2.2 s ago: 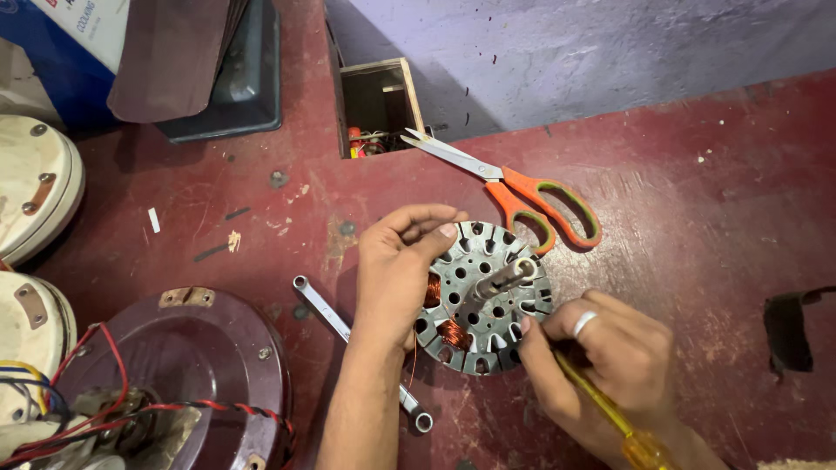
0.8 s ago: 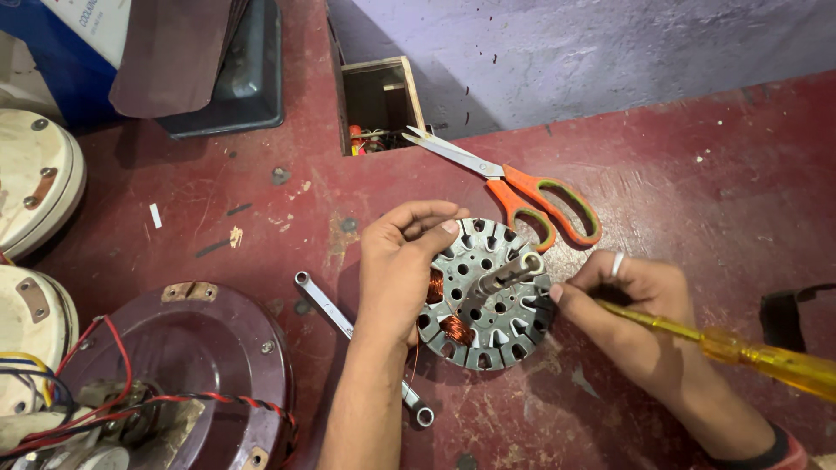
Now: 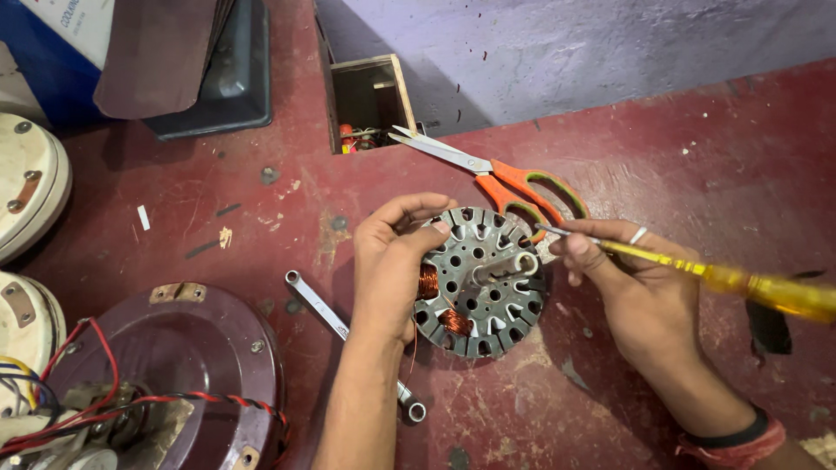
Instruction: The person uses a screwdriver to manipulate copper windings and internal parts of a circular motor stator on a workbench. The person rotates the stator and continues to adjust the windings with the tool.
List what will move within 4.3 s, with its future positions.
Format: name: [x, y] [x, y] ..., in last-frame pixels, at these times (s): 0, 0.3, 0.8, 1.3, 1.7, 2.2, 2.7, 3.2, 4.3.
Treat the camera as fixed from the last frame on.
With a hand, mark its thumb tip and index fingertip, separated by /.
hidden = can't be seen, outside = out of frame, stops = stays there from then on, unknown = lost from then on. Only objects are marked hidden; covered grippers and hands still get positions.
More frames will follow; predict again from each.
yellow-handled screwdriver: [721, 277] [728, 225] [704, 207] [718, 219] [705, 204] [697, 206] [685, 196] [684, 196] [697, 194]
left hand: [443, 228]/[448, 200] [454, 239]/[460, 206] [458, 240]/[469, 201] stops
right hand: [575, 242]/[568, 230] [581, 236]/[571, 243] [565, 241]/[567, 237] [576, 239]/[584, 230] [569, 241]/[587, 231] [562, 244]/[582, 233] [560, 245]/[579, 229] [558, 245]/[577, 229] [564, 241]/[586, 222]

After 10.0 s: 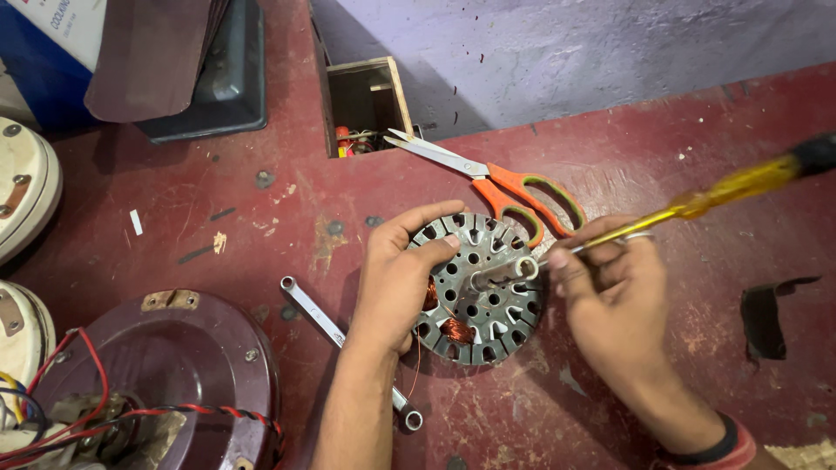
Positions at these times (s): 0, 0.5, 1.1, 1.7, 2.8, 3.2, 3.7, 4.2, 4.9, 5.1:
yellow-handled screwdriver: [690, 205] [680, 207] [700, 205] [682, 204] [685, 205] [700, 205] [707, 205] [696, 201] [693, 204] [683, 201]
right hand: [557, 254]/[574, 237] [551, 255]/[571, 238] [566, 245]/[582, 232] [552, 252]/[570, 238] [554, 248]/[575, 234] [559, 238]/[585, 224] [571, 247]/[591, 233] [565, 242]/[586, 226] [562, 247]/[578, 230] [557, 251]/[569, 236]

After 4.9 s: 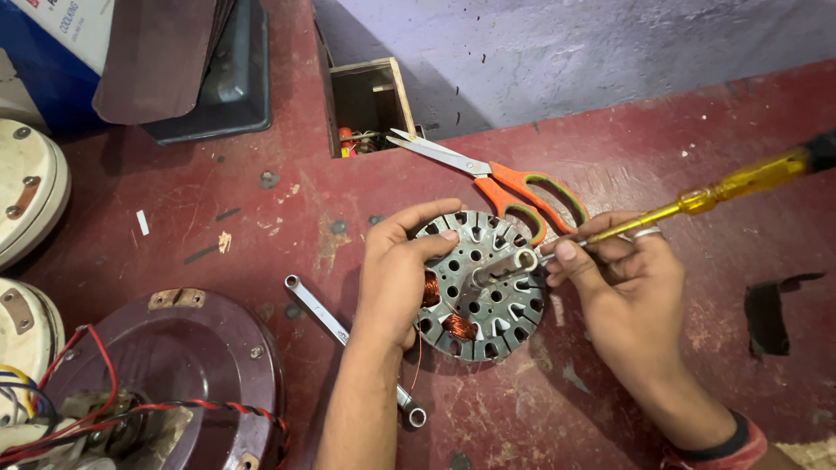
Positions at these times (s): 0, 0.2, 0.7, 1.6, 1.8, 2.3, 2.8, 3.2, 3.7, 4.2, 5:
yellow-handled screwdriver: [696, 201] [687, 198] [689, 197] [691, 195] [687, 198] [692, 197] [680, 197] [672, 194] [679, 187] [649, 179] [670, 191]
round metal motor stator with copper windings: [474, 285] [476, 285] [473, 285] [473, 284] [471, 284] [471, 283] [472, 284] [470, 283] [469, 277] [466, 269] [463, 278]
right hand: [565, 245]/[581, 228] [560, 250]/[572, 234] [561, 248]/[576, 231] [562, 240]/[577, 225] [560, 242]/[572, 226] [563, 241]/[577, 224] [558, 244]/[572, 227] [552, 246]/[569, 227] [558, 237]/[576, 220] [544, 232]/[559, 215] [554, 236]/[571, 221]

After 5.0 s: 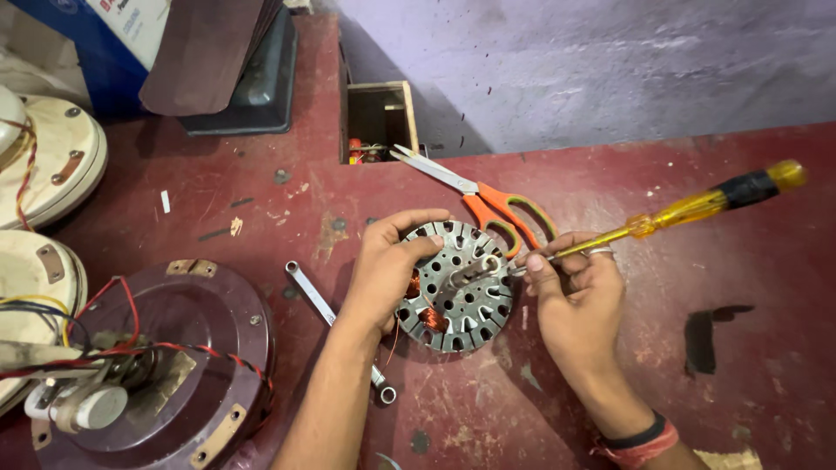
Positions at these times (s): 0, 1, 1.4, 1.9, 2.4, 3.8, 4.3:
yellow-handled screwdriver: [640, 226] [640, 230] [632, 222] [608, 255] [618, 253] [608, 259] [614, 252]
left hand: [438, 242]/[450, 218] [452, 250]/[454, 221] stops
right hand: [535, 257]/[551, 244] [532, 269]/[548, 254] [528, 267]/[545, 251] [522, 281]/[530, 266] [529, 277]/[534, 266] stops

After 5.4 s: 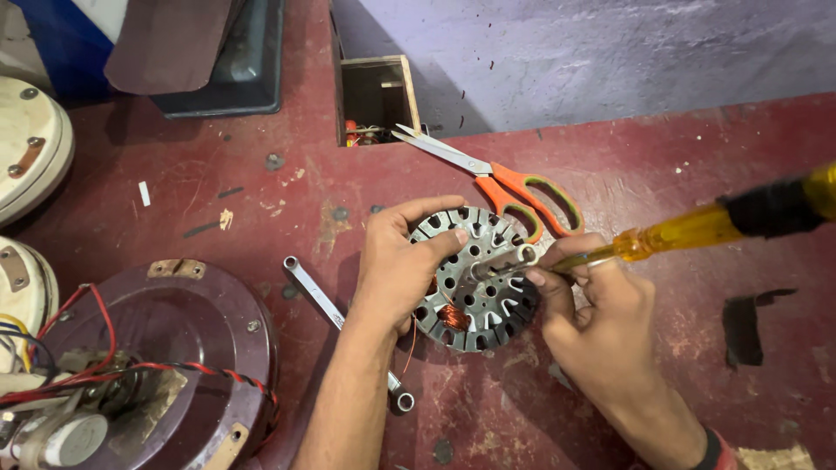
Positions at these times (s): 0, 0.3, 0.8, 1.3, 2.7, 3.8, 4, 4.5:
yellow-handled screwdriver: [634, 244] [629, 246] [626, 242] [625, 244] [685, 313] [625, 424] [625, 424] [639, 367]
right hand: [537, 267]/[550, 256] [536, 264]/[550, 255] [537, 259]/[545, 249] [535, 266]/[547, 260] [553, 286]/[561, 285] [698, 273]/[711, 254] [683, 418]/[674, 377] [709, 398]/[704, 390]

